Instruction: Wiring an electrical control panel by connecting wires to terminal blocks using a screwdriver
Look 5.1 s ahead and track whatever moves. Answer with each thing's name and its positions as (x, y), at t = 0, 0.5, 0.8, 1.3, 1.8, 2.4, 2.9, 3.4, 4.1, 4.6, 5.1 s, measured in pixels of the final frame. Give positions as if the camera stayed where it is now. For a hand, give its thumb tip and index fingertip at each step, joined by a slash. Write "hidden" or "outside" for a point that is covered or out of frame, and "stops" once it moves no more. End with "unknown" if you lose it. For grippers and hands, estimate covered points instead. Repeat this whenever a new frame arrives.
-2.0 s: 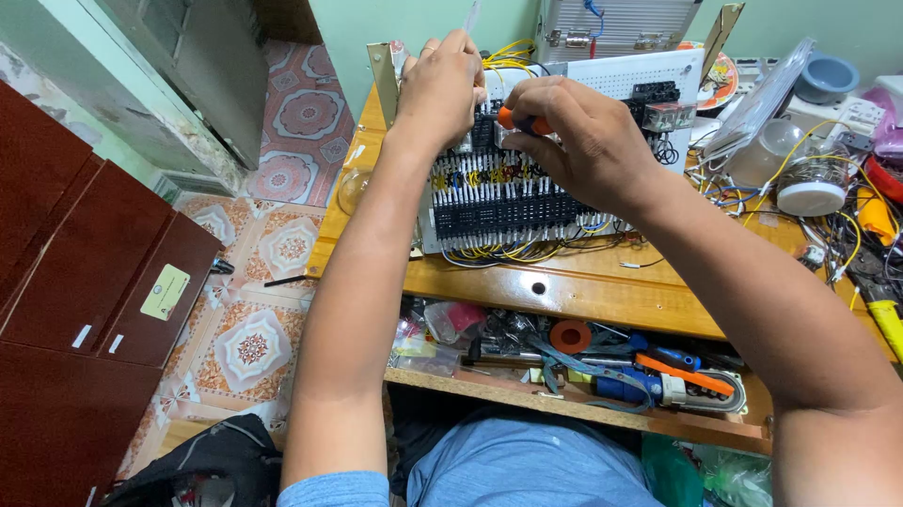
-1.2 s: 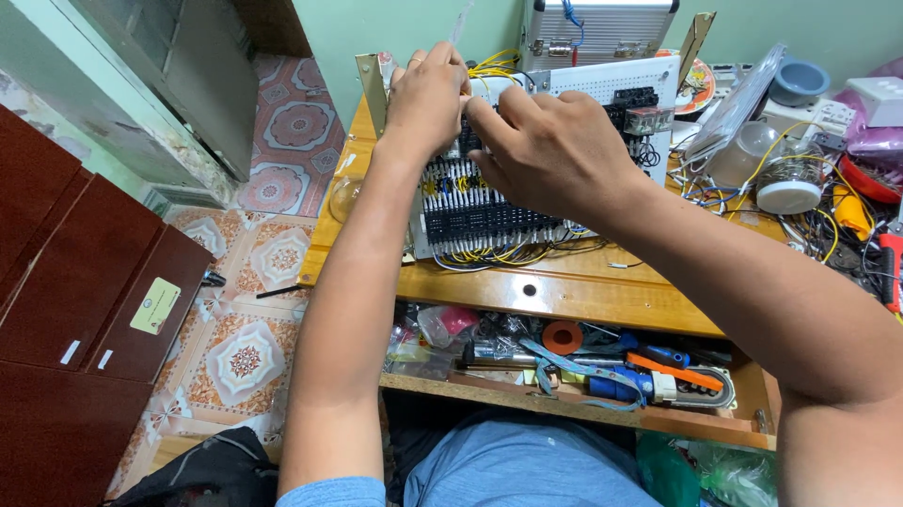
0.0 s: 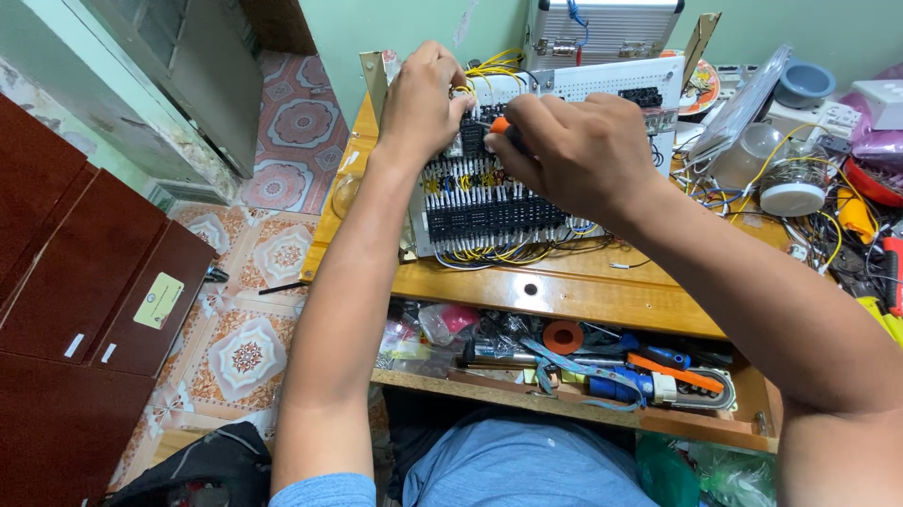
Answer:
orange and blue screwdriver: (504, 128) (615, 206) (655, 245) (669, 251) (669, 252) (667, 253) (668, 257) (883, 274) (731, 219) (729, 192) (747, 190)
left hand: (473, 99)/(460, 86) (438, 90)/(463, 82) (443, 94)/(456, 91) (443, 89)/(458, 87) (441, 90)/(461, 91) (452, 87)/(453, 48) (460, 89)/(454, 66) (452, 85)/(450, 75) (449, 81)/(449, 74) (458, 78)/(453, 74) (463, 83)/(454, 73)
right hand: (491, 132)/(528, 131) (642, 193)/(654, 192) (687, 230)/(692, 238) (703, 234)/(703, 245) (703, 235)/(704, 246) (699, 237)/(700, 248) (700, 240)/(700, 249) outside/(888, 237) (719, 226)/(730, 223) (716, 198)/(726, 199) (728, 196)/(734, 209)

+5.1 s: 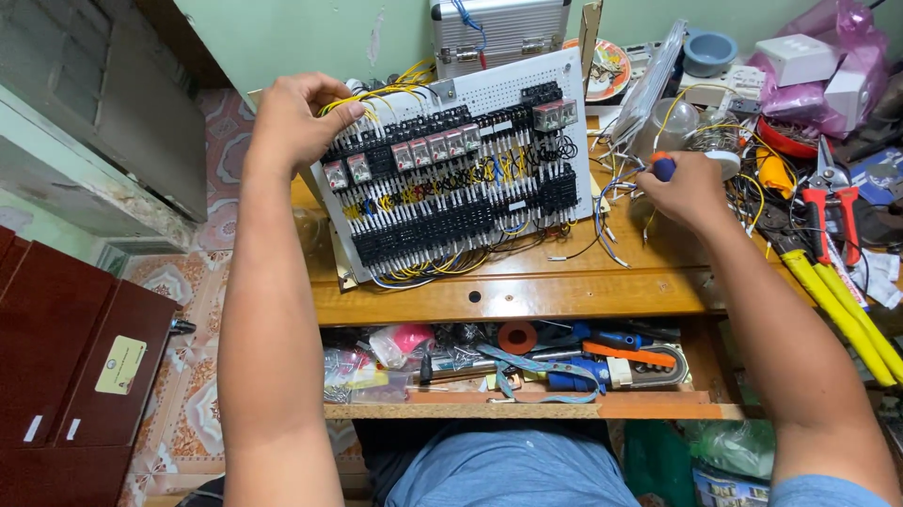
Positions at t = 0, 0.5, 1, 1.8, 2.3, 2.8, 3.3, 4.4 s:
orange and blue screwdriver: (662, 168) (663, 200) (611, 255) (588, 260) (601, 250) (590, 254) (569, 265) (568, 267)
short black wire with white ends: (631, 172) (594, 179) (563, 246) (548, 262) (552, 251) (539, 247) (518, 247) (510, 240)
left hand: (360, 109)/(351, 100) (486, 174)/(484, 155) (534, 247)/(531, 238) (525, 270)/(529, 283) (538, 263)/(539, 265) (532, 260)/(535, 250) (524, 249)/(519, 242) (522, 250)/(524, 241)
right hand: (645, 176)/(654, 187) (610, 199)/(620, 201) (569, 254)/(572, 249) (548, 260)/(548, 253) (557, 252)/(563, 248) (545, 261)/(546, 236) (526, 271)/(526, 260) (525, 269)/(527, 264)

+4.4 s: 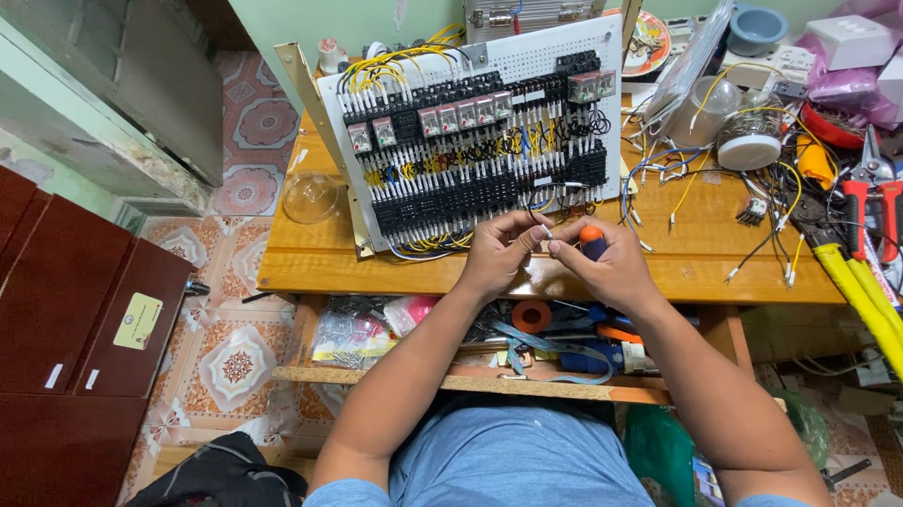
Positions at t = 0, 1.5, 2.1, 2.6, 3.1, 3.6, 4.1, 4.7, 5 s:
orange and blue screwdriver: (593, 244) (592, 243) (591, 242) (591, 241) (580, 245) (576, 246) stops
short black wire with white ends: (533, 213) (535, 215) (536, 214) (535, 207) (458, 134) (385, 8) (391, 23) (394, 28) (414, 34)
left hand: (545, 224)/(548, 215) (546, 225)/(549, 219) (548, 224)/(551, 217) (539, 218)/(542, 212) (453, 135)/(461, 133) (366, 42)/(368, 50) (369, 56)/(371, 58) (371, 60)/(374, 64) (386, 64)/(387, 68)
right hand: (548, 243)/(550, 238) (549, 244)/(551, 242) (553, 244)/(555, 243) (554, 245)/(554, 243) (542, 248)/(546, 246) (539, 252)/(546, 255) stops

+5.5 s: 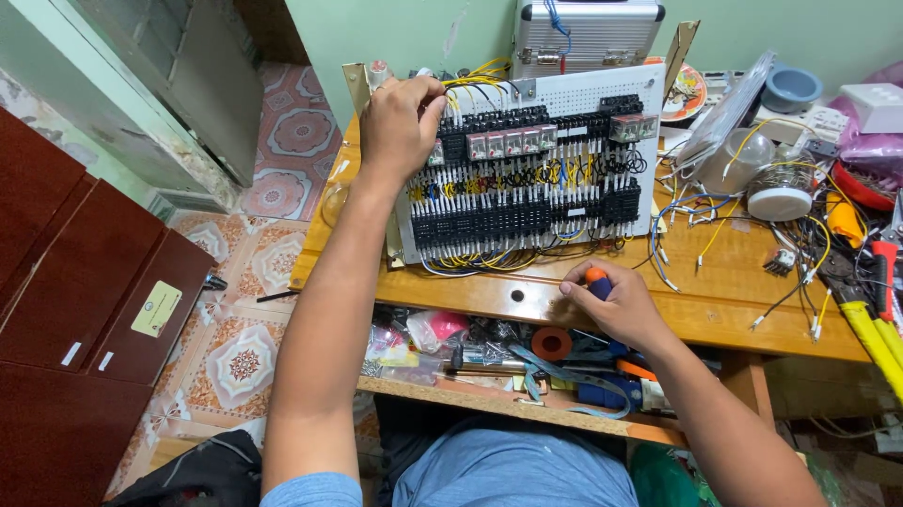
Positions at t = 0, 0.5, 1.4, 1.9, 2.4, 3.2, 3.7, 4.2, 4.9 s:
orange and blue screwdriver: (598, 284) (597, 282) (484, 154) (466, 162) (443, 139) hidden hidden hidden hidden
short black wire with white ends: (476, 85) (469, 86) (467, 85) (464, 82) (464, 80) (456, 78) (446, 83) stops
left hand: (442, 98)/(442, 96) (439, 102)/(439, 98) (436, 106)/(435, 100) (433, 105)/(432, 102) (427, 119)/(431, 107) (418, 117)/(432, 104) (434, 104)/(432, 100) stops
right hand: (562, 286)/(569, 291) (563, 289)/(564, 280) (481, 169)/(493, 149) (458, 164)/(449, 146) (444, 163)/(428, 142) (445, 152)/(421, 132) (477, 132)/(452, 120) (478, 135)/(459, 124) (474, 148)/(458, 134)

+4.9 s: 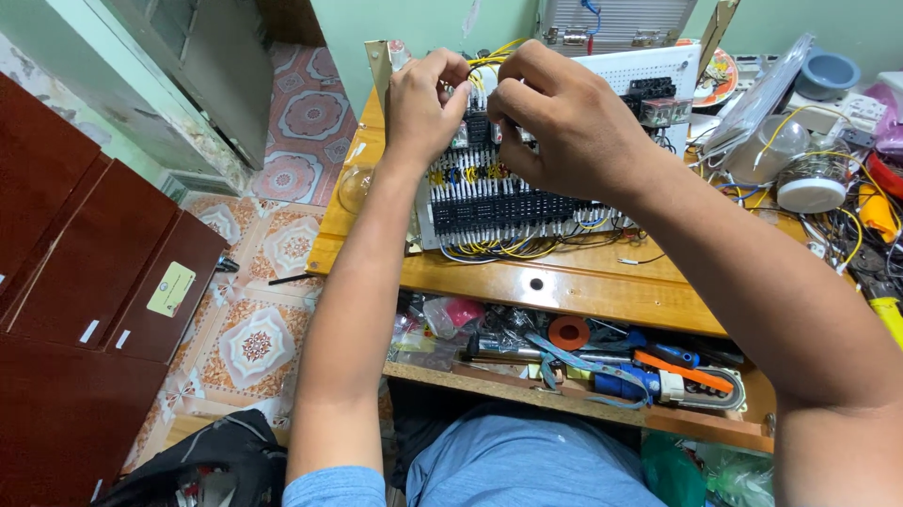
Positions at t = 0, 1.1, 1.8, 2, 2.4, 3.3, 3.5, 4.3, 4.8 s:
short black wire with white ends: (487, 61) (500, 59) (500, 60) (501, 58) (500, 60) (504, 60) (505, 60) (505, 60) (522, 62)
left hand: (466, 85)/(468, 78) (451, 89)/(469, 72) (460, 89)/(468, 75) (460, 86)/(468, 73) (455, 88)/(468, 77) (460, 87)/(468, 75) (461, 86)/(466, 76) (461, 87)/(469, 73) (492, 65)/(496, 59)
right hand: (516, 126)/(502, 110) (473, 124)/(478, 100) (474, 121)/(459, 97) (469, 128)/(462, 93) (475, 121)/(452, 91) (459, 127)/(464, 94) (475, 124)/(454, 87) (473, 127)/(484, 115) (620, 74)/(654, 57)

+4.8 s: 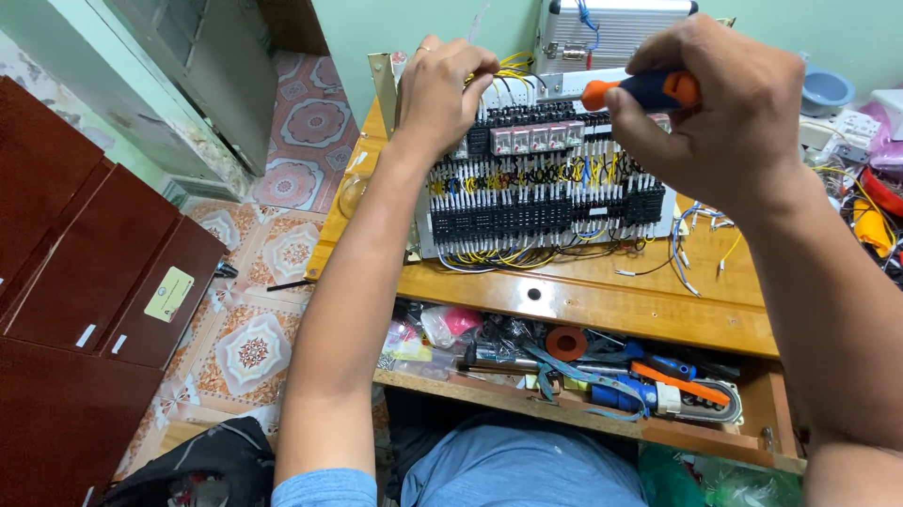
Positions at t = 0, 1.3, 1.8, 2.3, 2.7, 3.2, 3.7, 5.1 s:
orange and blue screwdriver: (604, 94) (583, 111) (557, 111) hidden hidden hidden hidden hidden
short black wire with white ends: (519, 75) (539, 79) (536, 77) hidden hidden hidden hidden hidden
left hand: (489, 77)/(494, 71) (510, 74)/(510, 86) (511, 76)/(510, 90) stops
right hand: (613, 89)/(645, 74) (582, 114)/(610, 95) (551, 116)/(572, 100) (547, 129)/(539, 112) (553, 130)/(543, 114) (549, 137)/(545, 113) (548, 122)/(542, 115) (510, 127)/(535, 107)

